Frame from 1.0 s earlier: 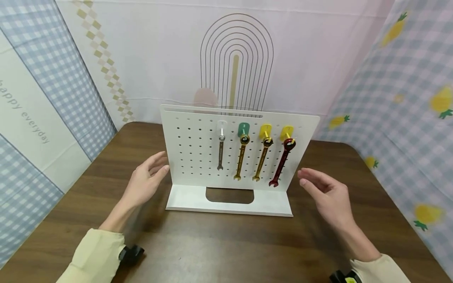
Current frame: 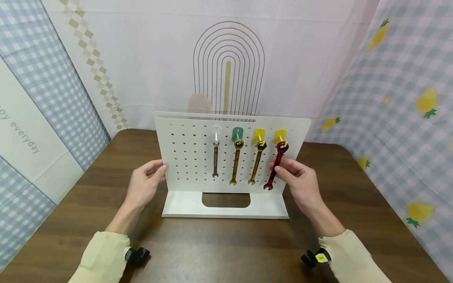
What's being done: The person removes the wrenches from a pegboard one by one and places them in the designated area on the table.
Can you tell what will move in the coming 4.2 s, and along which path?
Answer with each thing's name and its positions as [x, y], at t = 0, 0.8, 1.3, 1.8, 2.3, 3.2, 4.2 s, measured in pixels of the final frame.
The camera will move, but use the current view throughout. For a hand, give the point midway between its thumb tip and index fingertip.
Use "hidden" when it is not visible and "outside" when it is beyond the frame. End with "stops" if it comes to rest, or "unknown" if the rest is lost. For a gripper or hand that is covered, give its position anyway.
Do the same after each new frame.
red wrench: [275, 166] [277, 177] [277, 180] [280, 182] [284, 181] [303, 189] [310, 193]
right hand: [275, 163] [276, 169] [276, 170] [280, 169] [286, 169] [303, 178] [309, 183]

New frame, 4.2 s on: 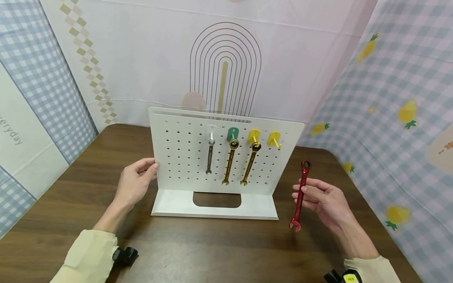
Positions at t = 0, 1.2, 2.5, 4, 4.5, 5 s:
red wrench: [301, 195] [309, 199] [318, 200] [332, 203] [334, 205] [335, 206]
right hand: [300, 184] [309, 187] [318, 187] [330, 191] [332, 193] [332, 194]

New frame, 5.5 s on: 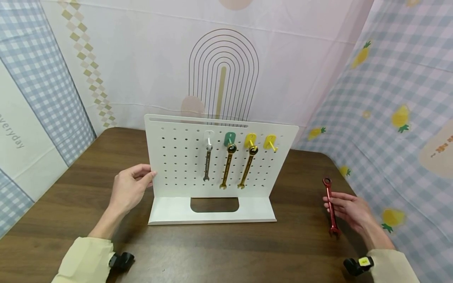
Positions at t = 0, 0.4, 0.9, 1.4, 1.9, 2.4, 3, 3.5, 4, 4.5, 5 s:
right hand: [328, 195] [328, 196] [330, 197] [331, 198] [333, 199] [335, 201] stops

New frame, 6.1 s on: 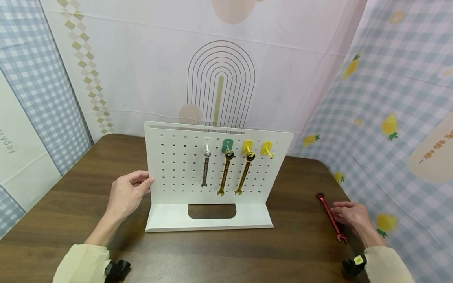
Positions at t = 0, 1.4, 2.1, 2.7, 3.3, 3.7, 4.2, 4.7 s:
right hand: [333, 207] [321, 196] [307, 189] [298, 186] [292, 186] [288, 184] [286, 183] [281, 182]

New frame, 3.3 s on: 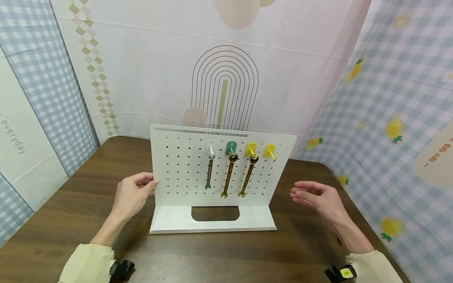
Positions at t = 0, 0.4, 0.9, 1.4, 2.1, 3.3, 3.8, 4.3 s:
right hand: [295, 188] [291, 186] [289, 185] [284, 184] [279, 183] [270, 180] [265, 179] [261, 179]

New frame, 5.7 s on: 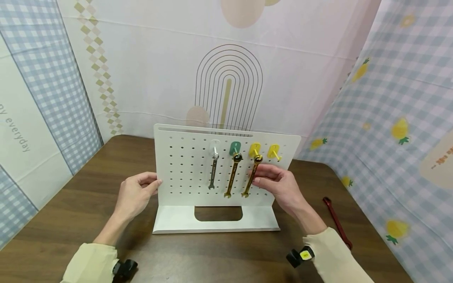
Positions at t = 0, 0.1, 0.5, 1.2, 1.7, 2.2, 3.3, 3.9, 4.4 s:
gold wrench: [252, 176] [252, 176] [252, 177] [253, 184] [255, 187] [257, 190] [258, 190] [259, 191] [262, 194]
right hand: [255, 175] [255, 175] [252, 176] [253, 178] [255, 179] [256, 179] [258, 177] [260, 179] [263, 182]

